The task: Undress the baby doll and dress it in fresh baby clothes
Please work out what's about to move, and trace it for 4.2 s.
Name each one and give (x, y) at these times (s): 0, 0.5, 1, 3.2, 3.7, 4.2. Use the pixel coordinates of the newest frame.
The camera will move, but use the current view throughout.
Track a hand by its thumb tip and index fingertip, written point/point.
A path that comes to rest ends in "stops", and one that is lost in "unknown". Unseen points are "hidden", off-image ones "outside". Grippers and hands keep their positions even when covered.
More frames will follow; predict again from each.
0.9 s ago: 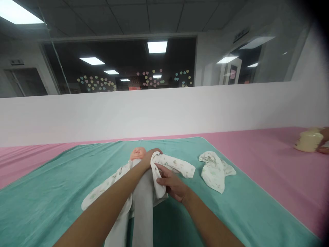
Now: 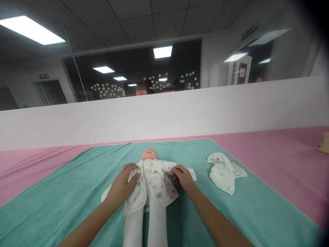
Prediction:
baby doll: (147, 191) (148, 189) (162, 173) (158, 181) stops
white printed baby shirt: (150, 180) (150, 178) (164, 161) (154, 158) stops
white printed baby pants: (224, 172) (224, 172) (224, 172) (168, 174) (164, 177) (162, 204)
left hand: (137, 173)/(139, 170) (140, 172)/(143, 171) (155, 158)/(155, 159) (137, 161)/(143, 157) (140, 163)/(145, 158) (147, 170)/(154, 170)
right hand: (173, 169)/(172, 174) (165, 175)/(165, 181) (175, 167)/(173, 159) (188, 165)/(189, 165) unknown

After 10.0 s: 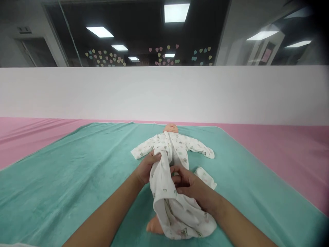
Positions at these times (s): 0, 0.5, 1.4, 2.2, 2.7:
white printed baby pants: (175, 202) (177, 196) hidden hidden outside
right hand: (175, 192)/(168, 173) (181, 182)/(175, 172) unknown

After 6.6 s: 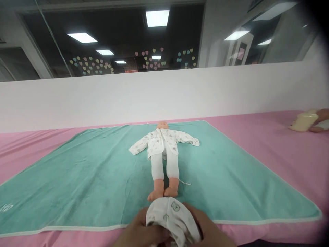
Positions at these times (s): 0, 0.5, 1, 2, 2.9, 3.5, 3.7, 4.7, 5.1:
white printed baby pants: (172, 220) (168, 210) (169, 210) (170, 190) (161, 172) (161, 174) stops
left hand: (173, 237)/(174, 236) (172, 196)/(182, 192) unknown
right hand: outside/(174, 211) (178, 199)/(172, 179) (183, 193)/(180, 193) (188, 167)/(185, 165) (184, 163)/(183, 159) (184, 163)/(186, 162) (185, 162)/(185, 161) (161, 161)/(161, 158) (167, 159)/(162, 156)

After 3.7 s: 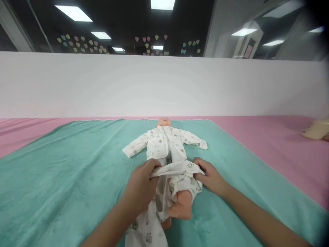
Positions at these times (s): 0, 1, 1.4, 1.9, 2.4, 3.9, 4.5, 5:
white printed baby pants: (164, 192) (165, 199) (164, 196) (169, 196) (182, 198) (176, 207) (166, 198) (163, 199)
left hand: (151, 177)/(159, 173) (171, 178)/(169, 165) (160, 169)/(161, 159) (163, 169)/(162, 170) unknown
right hand: (195, 173)/(196, 172) (170, 178)/(167, 170) (174, 172)/(167, 166) (181, 166)/(171, 157) (185, 157)/(181, 167) (178, 171)/(175, 169) (178, 171)/(173, 155) (180, 190)/(164, 171)

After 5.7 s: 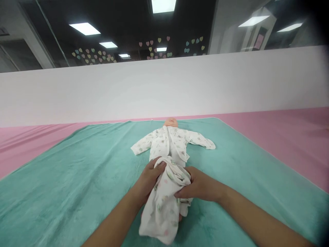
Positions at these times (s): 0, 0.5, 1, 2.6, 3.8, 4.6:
white printed baby pants: (166, 196) (173, 191) (178, 193) (158, 203) (150, 216) (153, 214)
left hand: (167, 161)/(174, 163) (171, 173)/(171, 166) (182, 189)/(184, 168) (143, 192)/(145, 192) unknown
right hand: (178, 197)/(166, 180) (183, 180)/(171, 167) (180, 175)/(170, 170) (155, 204)/(150, 192) (155, 201)/(150, 194) (155, 213)/(142, 191)

